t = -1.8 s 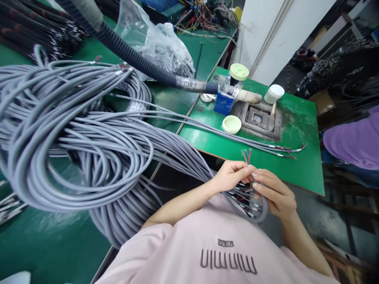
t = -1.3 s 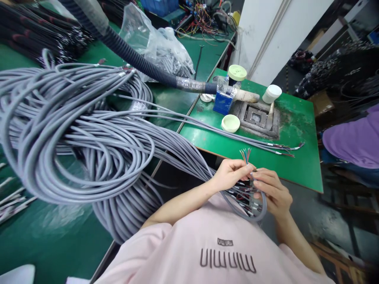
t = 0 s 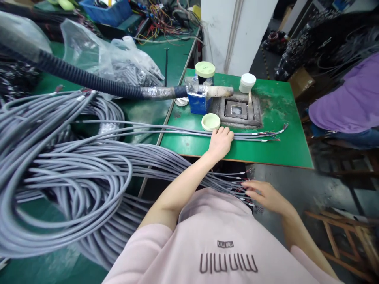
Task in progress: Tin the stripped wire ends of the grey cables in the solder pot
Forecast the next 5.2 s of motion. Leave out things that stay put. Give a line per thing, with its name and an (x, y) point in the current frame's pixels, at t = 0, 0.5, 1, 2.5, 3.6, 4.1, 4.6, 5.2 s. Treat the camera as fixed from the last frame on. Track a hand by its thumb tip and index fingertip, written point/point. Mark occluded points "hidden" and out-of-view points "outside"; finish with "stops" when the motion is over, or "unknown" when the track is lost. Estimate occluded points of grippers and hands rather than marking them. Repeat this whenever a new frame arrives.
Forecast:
grey cable with stripped wire ends: hidden (244, 170) (236, 177) (232, 175) (235, 173) (231, 158) (227, 152) (234, 141)
left hand: (232, 139)/(232, 138) (234, 173)/(233, 173) (235, 147)/(235, 143) (234, 146)/(229, 144) (240, 159)/(237, 161) unknown
right hand: (248, 190)/(242, 184) (252, 156)/(244, 157) (235, 167)/(231, 170) (231, 166)/(228, 171) (241, 158)/(236, 156) (234, 126)/(236, 134) (216, 115)/(218, 118) (233, 106)/(235, 109)

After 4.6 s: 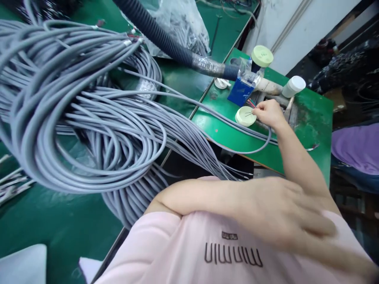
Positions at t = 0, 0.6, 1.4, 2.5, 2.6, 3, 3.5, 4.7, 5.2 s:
grey cable with stripped wire ends: (252, 152) (261, 144) (259, 135) (267, 162) (268, 170) (243, 156) (242, 156) (241, 166) (233, 165)
left hand: (315, 224)/(332, 238) (243, 142)/(241, 134) (240, 136)/(241, 135) (241, 137)/(241, 135) (245, 139)/(246, 138) (280, 162)/(277, 154) (285, 160)/(283, 151) (290, 188)/(280, 184) (276, 180)/(271, 180)
right hand: (255, 111)/(256, 115) (276, 108)/(276, 112) (280, 111)/(281, 113) (289, 130)/(289, 137) (289, 139)/(287, 147) (283, 154)/(279, 162) (285, 163)/(287, 147) (305, 155)/(296, 160) (283, 164)/(273, 161)

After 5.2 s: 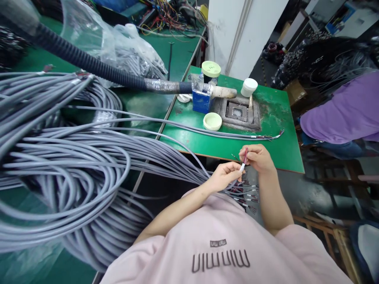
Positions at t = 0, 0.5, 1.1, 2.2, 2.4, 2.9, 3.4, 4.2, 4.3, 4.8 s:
grey cable with stripped wire ends: (204, 169) (223, 177) (228, 175) (225, 173) (230, 168) (228, 138) (226, 139) (225, 140) (225, 140) (223, 116)
left hand: (244, 171)/(243, 172) (223, 152)/(225, 154) (232, 160)/(231, 159) (221, 147)/(224, 148) (222, 155)/(223, 147) (225, 154)/(227, 153) stops
right hand: (246, 155)/(240, 155) (238, 147)/(235, 145) (232, 141)/(232, 143) (230, 157)/(219, 153) (233, 145)/(229, 136) (229, 100)/(226, 100) (221, 101)/(219, 102) (219, 103)/(218, 104) (220, 102)/(219, 104) (247, 89)/(246, 95)

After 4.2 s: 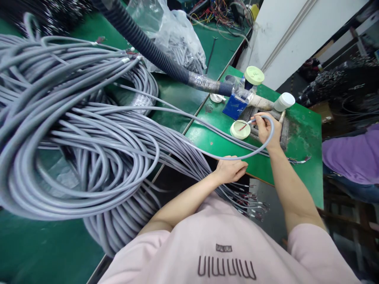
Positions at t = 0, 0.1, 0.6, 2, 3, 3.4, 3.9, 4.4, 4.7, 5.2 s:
grey cable with stripped wire ends: (252, 155) (252, 155) (253, 128) (271, 201) (262, 200) stops
left hand: (246, 169)/(247, 167) (246, 169)/(247, 168) (244, 169)/(246, 167) (266, 189)/(269, 186) (275, 198)/(269, 198) (272, 194)/(267, 194) (270, 190)/(261, 195) (271, 191)/(262, 193) (265, 187)/(260, 192) (268, 189)/(263, 196)
right hand: (258, 117)/(254, 116) (260, 116)/(256, 116) (291, 109)/(286, 113) (268, 191)/(269, 186) (255, 202)/(256, 202) stops

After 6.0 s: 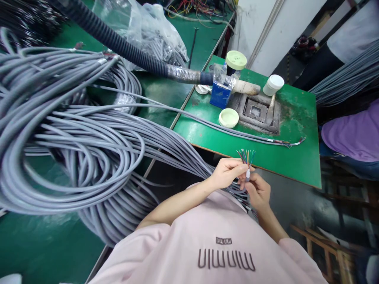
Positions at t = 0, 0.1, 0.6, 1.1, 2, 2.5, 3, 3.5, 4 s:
grey cable with stripped wire ends: (248, 179) (248, 179) (248, 178) (246, 177) (246, 177) (243, 175) (242, 158) (240, 156) (248, 141)
left hand: (250, 166)/(247, 179) (250, 165)/(247, 178) (250, 166)/(244, 178) (239, 159)/(234, 155) (247, 162)/(244, 160) (244, 162)/(245, 161) (229, 141)/(229, 136) (231, 143)/(232, 139) (232, 142)/(232, 140)
right hand: (245, 184)/(243, 185) (245, 184)/(243, 185) (245, 184)/(243, 185) (243, 178)/(241, 179) (247, 168)/(241, 171) (246, 157)/(244, 159) (244, 121)/(248, 126) (232, 115)/(235, 116) (260, 106)/(263, 108)

